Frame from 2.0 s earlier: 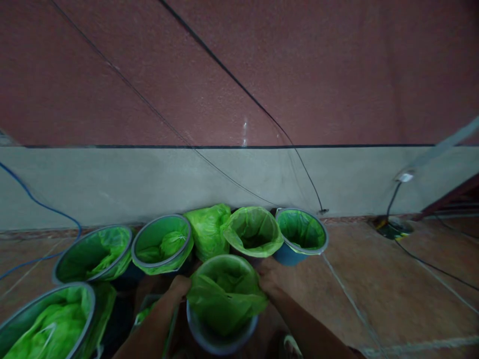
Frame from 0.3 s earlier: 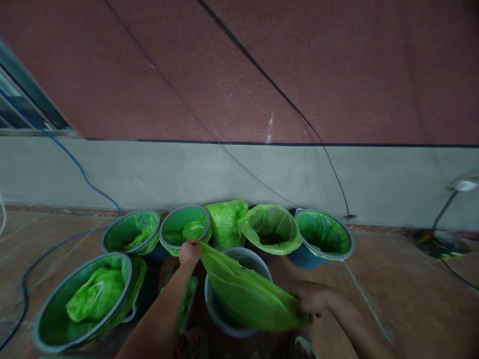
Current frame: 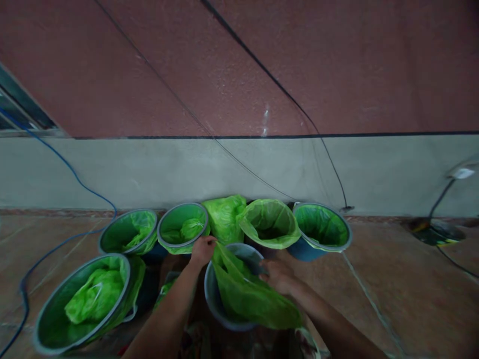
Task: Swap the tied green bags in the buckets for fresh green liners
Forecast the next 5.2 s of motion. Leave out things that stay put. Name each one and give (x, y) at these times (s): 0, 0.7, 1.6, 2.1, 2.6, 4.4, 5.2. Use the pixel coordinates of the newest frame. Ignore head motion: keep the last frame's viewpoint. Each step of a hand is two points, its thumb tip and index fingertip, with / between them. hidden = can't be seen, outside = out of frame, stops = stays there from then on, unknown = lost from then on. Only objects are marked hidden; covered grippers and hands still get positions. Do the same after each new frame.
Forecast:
left hand: (212, 244)/(217, 243) (211, 238)/(215, 234) (236, 284)/(242, 277) unknown

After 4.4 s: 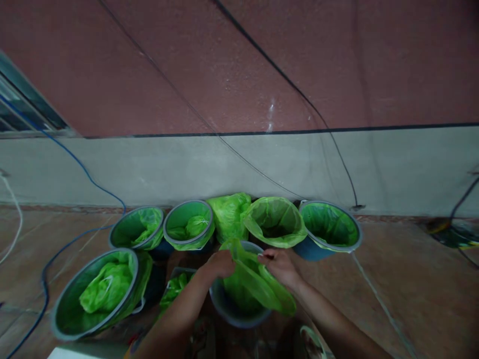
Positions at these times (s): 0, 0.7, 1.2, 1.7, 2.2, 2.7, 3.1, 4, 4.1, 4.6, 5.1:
green bag with white drawstring: (253, 282) (247, 287) (246, 285) (250, 286) (248, 283) (246, 296) (245, 289) (247, 291) (246, 291) (247, 284) (245, 286)
left hand: (238, 265)/(233, 271) (249, 261)/(251, 271) (237, 241)/(240, 244) (259, 256)/(258, 253) (247, 239)/(252, 251) (265, 277)/(266, 285) (259, 254)/(260, 269) (254, 255)/(258, 257) (255, 254)/(260, 254) (238, 250)/(239, 253) (253, 256)/(254, 260)
right hand: (257, 257)/(260, 264) (249, 268)/(248, 270) (265, 247)/(270, 252) (272, 238)/(277, 241) (274, 233)/(275, 243) (270, 236)/(267, 242) (262, 256)/(262, 256) (254, 258)/(251, 257) (255, 258)/(251, 257) (275, 259)/(273, 264) (260, 253)/(266, 265)

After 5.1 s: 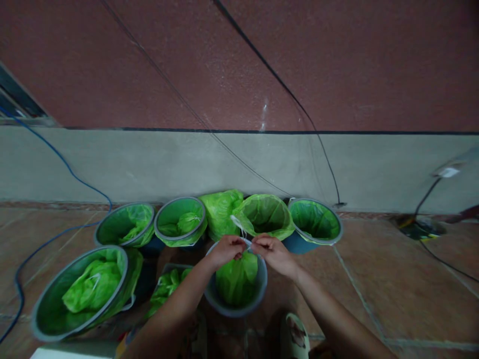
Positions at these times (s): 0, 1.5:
left hand: (245, 249)/(245, 253) (244, 248)/(251, 236)
right hand: (251, 246)/(257, 257) (250, 247)/(246, 251)

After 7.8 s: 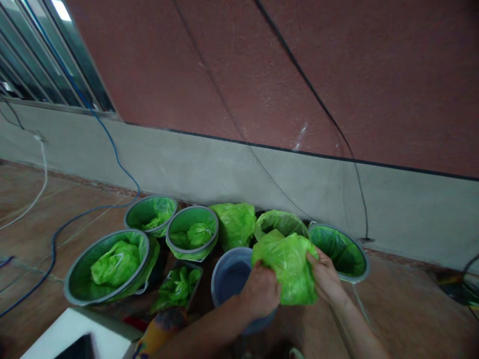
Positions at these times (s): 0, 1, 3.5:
green bag with white drawstring: (288, 267) (280, 266) (230, 220)
left hand: (282, 288)/(284, 286) (248, 257)/(250, 262) unknown

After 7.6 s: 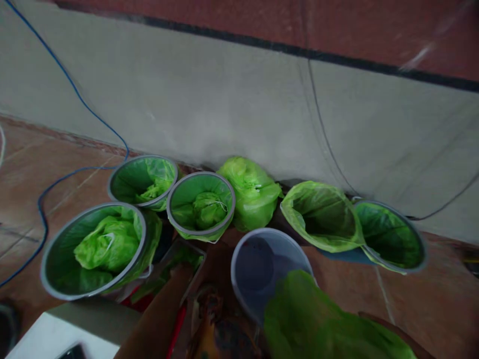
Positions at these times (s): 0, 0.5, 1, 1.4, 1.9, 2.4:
bunch of crumpled green liners: (191, 296) outside hidden hidden hidden hidden

